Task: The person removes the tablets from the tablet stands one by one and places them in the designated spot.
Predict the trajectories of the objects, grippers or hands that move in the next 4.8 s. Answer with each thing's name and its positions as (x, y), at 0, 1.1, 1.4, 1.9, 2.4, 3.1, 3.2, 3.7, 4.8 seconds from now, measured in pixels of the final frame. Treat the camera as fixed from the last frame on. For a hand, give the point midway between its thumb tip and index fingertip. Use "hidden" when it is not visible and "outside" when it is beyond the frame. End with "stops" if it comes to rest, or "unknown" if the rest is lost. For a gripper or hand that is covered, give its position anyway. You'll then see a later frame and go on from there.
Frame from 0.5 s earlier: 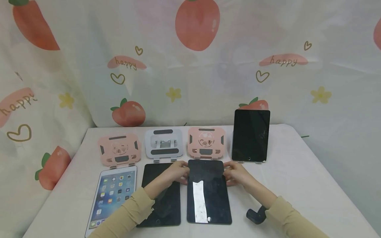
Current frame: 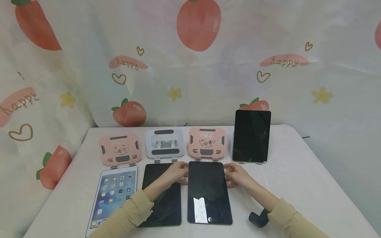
left hand: (195, 168) (209, 163) (216, 159) (223, 151) (228, 144) (233, 135) (234, 134) (240, 126) (241, 119)
right hand: (232, 170) (239, 171) (246, 165) (257, 160) (268, 152) (280, 134) (280, 132) (279, 122) (275, 118)

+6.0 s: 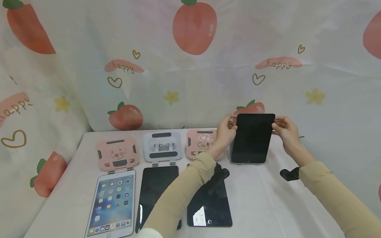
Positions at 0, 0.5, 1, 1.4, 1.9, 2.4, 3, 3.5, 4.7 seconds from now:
black tablet: (253, 138) (256, 142) (258, 154) (260, 164) (263, 179) (265, 188) (264, 193) (264, 194) hidden
left hand: (243, 122) (246, 126) (246, 136) (248, 144) (249, 156) (249, 164) (246, 168) (246, 170) unknown
right hand: (278, 122) (281, 126) (283, 135) (284, 143) (284, 155) (284, 161) (281, 167) (280, 169) unknown

